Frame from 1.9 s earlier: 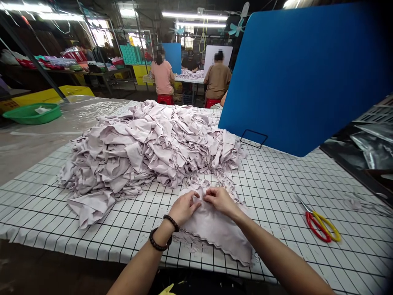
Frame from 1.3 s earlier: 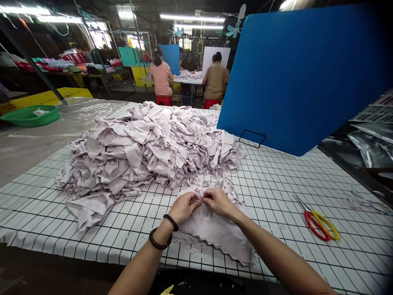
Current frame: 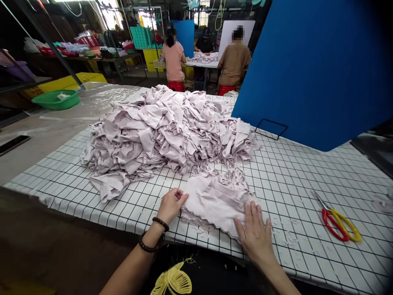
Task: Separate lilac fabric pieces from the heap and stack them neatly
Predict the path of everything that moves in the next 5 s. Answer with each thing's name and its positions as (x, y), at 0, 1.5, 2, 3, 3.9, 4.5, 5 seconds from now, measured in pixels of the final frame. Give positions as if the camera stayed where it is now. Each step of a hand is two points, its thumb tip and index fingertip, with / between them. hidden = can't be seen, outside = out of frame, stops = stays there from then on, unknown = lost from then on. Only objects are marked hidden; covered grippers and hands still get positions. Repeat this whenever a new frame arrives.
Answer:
lilac scalloped fabric piece: (215, 205) (220, 204) stops
left hand: (187, 195)/(183, 198) (194, 196)/(184, 190) (193, 196)/(184, 202) (215, 206)/(221, 198) (236, 212)/(242, 194) unknown
right hand: (238, 220)/(246, 202) (255, 226)/(262, 234) (256, 223)/(261, 224) (238, 211)/(237, 196) (253, 182)/(242, 178) (254, 187)/(251, 186) (238, 166)/(238, 165)

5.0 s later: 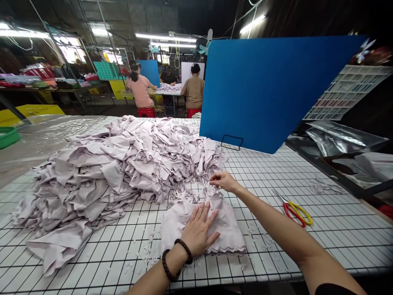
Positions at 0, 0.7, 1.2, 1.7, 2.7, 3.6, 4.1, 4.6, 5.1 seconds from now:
lilac scalloped fabric piece: (213, 160) (208, 155) (215, 162) (226, 169) (220, 177) (218, 177) (226, 175) (227, 173) (220, 172)
left hand: (219, 234)/(218, 211) (220, 236)/(218, 210) (205, 185)/(209, 185) (214, 179)/(215, 183) (203, 174)/(205, 171) (203, 165)/(208, 163) (216, 170)/(210, 165) unknown
right hand: (210, 183)/(211, 182) (205, 171)/(206, 171) (236, 147)/(238, 148) (252, 156)/(250, 156) (234, 157)/(234, 156) (229, 162)/(232, 163) (224, 150)/(228, 152) (223, 155)/(225, 152) (238, 152)/(237, 149)

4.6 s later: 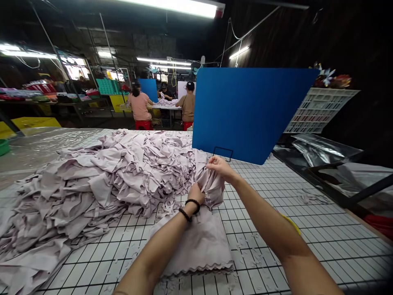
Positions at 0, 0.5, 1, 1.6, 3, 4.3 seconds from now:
lilac scalloped fabric piece: (211, 184) (207, 183) (194, 193) (190, 190) (187, 199) (188, 244)
right hand: (208, 167)/(210, 164) (225, 163)/(225, 161) (200, 171)/(196, 172) (206, 203)/(206, 200) (217, 189)/(216, 188) (223, 234)/(219, 225)

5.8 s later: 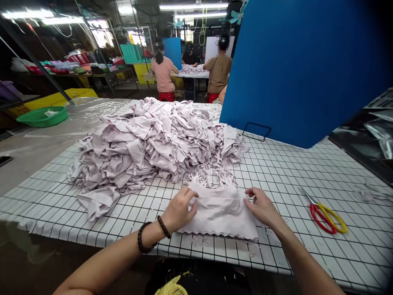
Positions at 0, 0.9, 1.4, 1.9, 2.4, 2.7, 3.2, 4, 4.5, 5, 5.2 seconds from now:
left hand: (195, 199)/(198, 196) (233, 201)/(234, 191) (232, 200)/(230, 185) (232, 201)/(231, 187) (233, 201)/(232, 188) (225, 186)/(226, 179) (227, 182)/(226, 187) (228, 202)/(223, 197) (229, 201)/(226, 200) stops
right hand: (245, 197)/(245, 194) (224, 167)/(224, 170) (229, 162)/(231, 164) (233, 166)/(233, 165) (242, 150)/(239, 151) (229, 168)/(223, 166) (232, 179)/(233, 186) (233, 193)/(233, 196) (232, 196)/(231, 197) (229, 196)/(229, 200) (229, 197)/(229, 199)

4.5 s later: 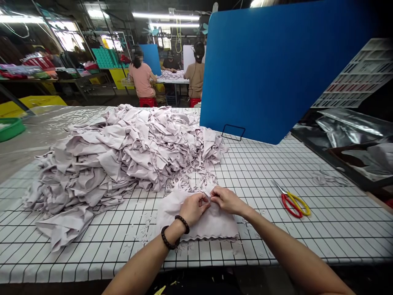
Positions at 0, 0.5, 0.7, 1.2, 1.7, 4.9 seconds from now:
left hand: (210, 204)/(208, 203) (210, 203)/(207, 206) (211, 204)/(208, 205) (197, 199)/(197, 200) (184, 195)/(188, 192) (119, 98)/(147, 108)
right hand: (213, 198)/(213, 199) (210, 199)/(210, 202) (210, 200)/(210, 202) (191, 179)/(185, 178) unknown

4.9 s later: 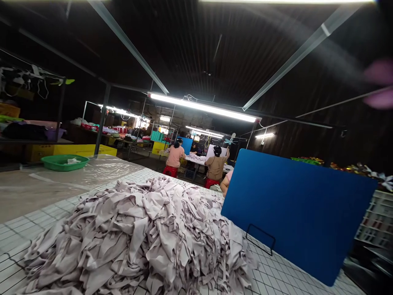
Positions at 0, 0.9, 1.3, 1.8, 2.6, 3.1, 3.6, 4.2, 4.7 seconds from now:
lilac scalloped fabric piece: hidden hidden hidden hidden hidden hidden (211, 242) (214, 221) (226, 242)
left hand: (188, 183)/(202, 195) outside outside outside outside outside outside (210, 268)/(207, 249) (239, 265)/(219, 238)
right hand: (198, 274)/(196, 263) outside outside outside outside outside (219, 247)/(216, 243) (235, 204)/(236, 208) (233, 215)/(234, 219)

